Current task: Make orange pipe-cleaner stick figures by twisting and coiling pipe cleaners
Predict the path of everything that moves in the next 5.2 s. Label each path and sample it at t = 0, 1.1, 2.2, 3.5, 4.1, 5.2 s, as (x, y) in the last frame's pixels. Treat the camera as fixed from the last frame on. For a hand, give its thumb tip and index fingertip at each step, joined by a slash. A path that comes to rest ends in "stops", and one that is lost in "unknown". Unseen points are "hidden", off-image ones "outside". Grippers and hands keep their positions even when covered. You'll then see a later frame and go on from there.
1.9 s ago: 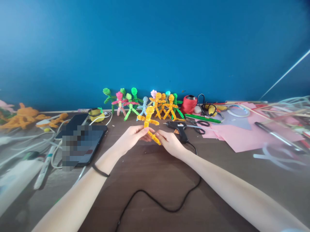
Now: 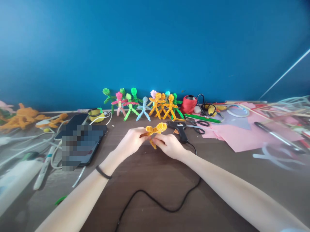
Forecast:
orange pipe-cleaner stick figure: (152, 132) (145, 124) (149, 129) (147, 126) (150, 129) (151, 127)
left hand: (151, 136)/(151, 139) (153, 133)/(152, 130) (151, 138)/(151, 139) (151, 130)/(149, 130) (151, 135)/(151, 135) (156, 134)/(155, 130)
right hand: (154, 140)/(155, 145) (156, 136)/(153, 140) (158, 133)/(155, 135) (150, 145)/(152, 147) (158, 133)/(157, 140) (157, 130)/(158, 134)

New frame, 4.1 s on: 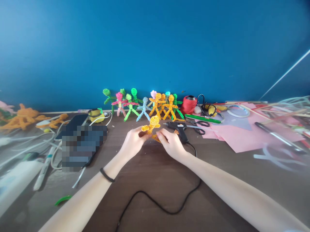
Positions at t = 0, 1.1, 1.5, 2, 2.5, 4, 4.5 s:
left hand: (151, 135)/(152, 135) (156, 135)/(155, 130) (151, 130)/(149, 130) (149, 131)/(146, 132) (150, 135)/(148, 136) (151, 131)/(149, 132) (150, 131)/(146, 135)
right hand: (158, 134)/(157, 140) (157, 131)/(158, 135) (153, 138)/(155, 141) (153, 136)/(153, 139) (153, 139)/(154, 139) (151, 140)/(150, 139) (152, 139)/(151, 142)

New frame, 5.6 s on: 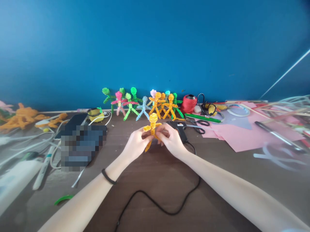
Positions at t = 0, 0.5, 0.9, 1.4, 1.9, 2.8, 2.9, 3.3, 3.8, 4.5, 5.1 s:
orange pipe-cleaner stick figure: (153, 131) (151, 128) (152, 128) (152, 129) (151, 130) (152, 131) (152, 130) (152, 131) (153, 131) (151, 131) (157, 138)
left hand: (156, 136)/(157, 128) (152, 133)/(154, 127) (152, 134)/(154, 127) (152, 133)/(152, 132) (152, 131)/(152, 130) (154, 132)/(156, 129) (153, 131)/(156, 128) (153, 132)/(156, 130) (154, 134)/(157, 131) (148, 127)/(147, 127) (153, 132)/(153, 133)
right hand: (156, 133)/(158, 133) (154, 137)/(154, 134) (153, 136)/(154, 135) (153, 136)/(155, 136) (153, 137)/(153, 135) (152, 137)/(156, 137) (152, 137)/(156, 137) (152, 136)/(156, 141) (151, 138)/(159, 144) (152, 137)/(156, 139) (155, 134)/(155, 134)

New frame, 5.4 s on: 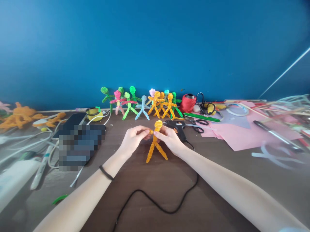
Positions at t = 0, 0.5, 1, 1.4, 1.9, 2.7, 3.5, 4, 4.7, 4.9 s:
left hand: (150, 131)/(151, 132) (152, 133)/(153, 131) (151, 133)/(150, 132) (152, 134)/(150, 135) (149, 137)/(149, 139) (150, 134)/(148, 143) (150, 136)/(153, 135) (152, 133)/(152, 139) (153, 136)/(153, 144) (152, 136)/(152, 143)

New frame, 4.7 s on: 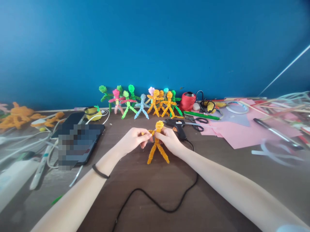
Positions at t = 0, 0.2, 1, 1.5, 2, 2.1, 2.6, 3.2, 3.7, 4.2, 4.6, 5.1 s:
orange pipe-cleaner stick figure: (157, 137) (158, 136) (158, 139) (155, 143) (158, 138) (159, 136) (160, 136) (156, 142) (157, 138) stops
left hand: (152, 135)/(152, 143) (151, 135)/(151, 142) (149, 136)/(147, 141) (148, 134)/(148, 138) (150, 132)/(152, 136) (151, 132)/(153, 135) (150, 135)/(151, 138) (148, 134)/(150, 134) (148, 132)/(149, 132) (151, 134)/(145, 131) (151, 134)/(148, 131) (151, 135)/(151, 131)
right hand: (154, 134)/(156, 137) (155, 133)/(155, 135) (153, 136)/(153, 140) (151, 142)/(152, 145) (154, 134)/(155, 136) (155, 132)/(156, 135) (156, 132)/(156, 133) (151, 141)/(152, 143) (153, 136)/(154, 139) (155, 132)/(157, 135) (155, 132)/(155, 134) (154, 134)/(155, 136)

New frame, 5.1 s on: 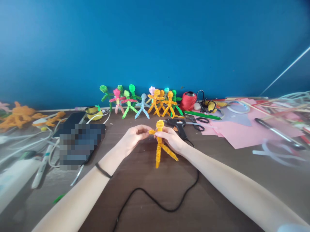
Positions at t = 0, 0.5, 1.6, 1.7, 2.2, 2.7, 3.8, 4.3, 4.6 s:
orange pipe-cleaner stick figure: (159, 137) (159, 138) (158, 138) (158, 138) (152, 134) (153, 133) (156, 134) (155, 131) (155, 131)
left hand: (152, 134)/(152, 131) (152, 133)/(152, 132) (153, 134)/(151, 135) (153, 134)/(151, 136) (147, 128)/(146, 129) (156, 139)/(151, 131) (157, 144)/(161, 144) (157, 141)/(159, 141) (157, 141)/(160, 142)
right hand: (155, 134)/(155, 136) (154, 134)/(155, 138) (153, 135)/(154, 138) (153, 135)/(154, 138) (152, 134)/(153, 133) (153, 130)/(155, 134) (156, 125)/(161, 135) (155, 128)/(156, 131) (153, 131)/(154, 132)

